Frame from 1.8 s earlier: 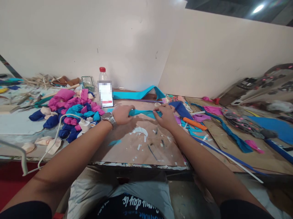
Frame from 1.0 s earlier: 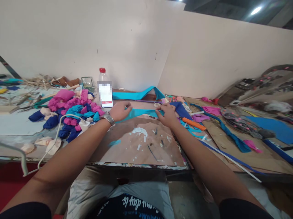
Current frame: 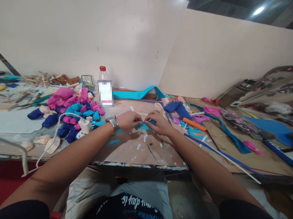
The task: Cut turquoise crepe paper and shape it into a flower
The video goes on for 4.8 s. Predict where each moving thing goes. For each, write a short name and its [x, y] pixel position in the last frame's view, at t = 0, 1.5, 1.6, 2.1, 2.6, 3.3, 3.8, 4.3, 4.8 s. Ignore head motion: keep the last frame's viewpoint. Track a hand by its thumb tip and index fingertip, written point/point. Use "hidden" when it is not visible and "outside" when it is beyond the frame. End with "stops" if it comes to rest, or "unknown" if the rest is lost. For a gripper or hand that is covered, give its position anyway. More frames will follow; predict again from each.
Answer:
left hand: [143, 123]/[139, 126] [144, 121]/[141, 127] [145, 121]/[142, 127] [142, 121]/[141, 124] [142, 121]/[141, 122] [143, 121]/[141, 122] [143, 122]/[140, 125] [141, 125]/[141, 130] [141, 128]/[139, 132]

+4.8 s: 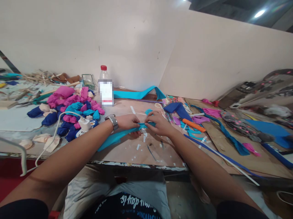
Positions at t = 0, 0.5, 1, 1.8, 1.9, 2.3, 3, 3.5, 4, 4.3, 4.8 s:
left hand: [141, 128]/[139, 133] [144, 130]/[140, 132] [141, 133]/[139, 134] [144, 130]/[141, 135] [145, 131]/[142, 136] [146, 130]/[142, 135] [145, 125]/[145, 131] [143, 126]/[140, 130] stops

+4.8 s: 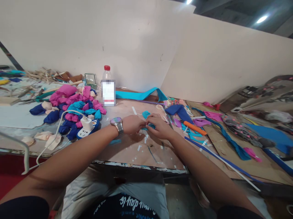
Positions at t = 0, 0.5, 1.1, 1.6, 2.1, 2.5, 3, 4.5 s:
turquoise crepe paper strip: [146, 128] [148, 124] [147, 125] [142, 129] [144, 130] [144, 127] [143, 129] [139, 129]

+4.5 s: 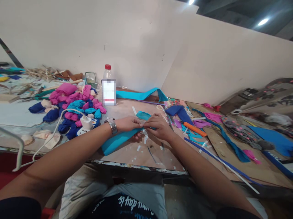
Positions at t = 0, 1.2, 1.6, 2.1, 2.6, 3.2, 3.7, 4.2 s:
turquoise crepe paper strip: [139, 130] [142, 127] [143, 126] [145, 126] [147, 125] [145, 125] [143, 126] [140, 126]

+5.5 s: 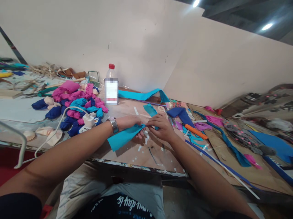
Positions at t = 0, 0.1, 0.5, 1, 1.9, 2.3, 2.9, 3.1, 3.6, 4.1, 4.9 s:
turquoise crepe paper strip: [141, 127] [140, 128] [141, 127] [147, 125] [148, 125] [144, 125] [142, 126] [142, 126] [142, 127] [143, 127] [145, 125]
left hand: [145, 127]/[145, 132] [148, 124]/[145, 131] [147, 125]/[141, 132] [144, 126]/[142, 129] [144, 126]/[141, 128] [140, 125]/[140, 129] [143, 129]/[141, 133] [145, 131]/[143, 135] [150, 125]/[145, 132] [145, 126]/[142, 131] [144, 125]/[142, 127]

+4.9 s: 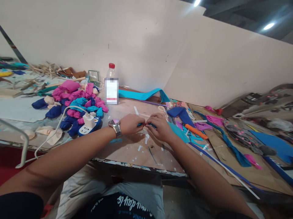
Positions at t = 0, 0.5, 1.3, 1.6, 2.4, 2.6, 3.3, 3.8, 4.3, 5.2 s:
turquoise crepe paper strip: [145, 125] [149, 124] [146, 124] [144, 124] [143, 126] [143, 127] [146, 124] [151, 123] [152, 122] [146, 123]
left hand: [144, 125]/[142, 127] [146, 124]/[143, 127] [144, 125]/[142, 126] [143, 126]/[142, 127] [149, 129]/[145, 133] [150, 124]/[146, 130] [146, 124]/[142, 129] [146, 123]/[144, 126] [147, 122]/[144, 123] [144, 125]/[143, 127]

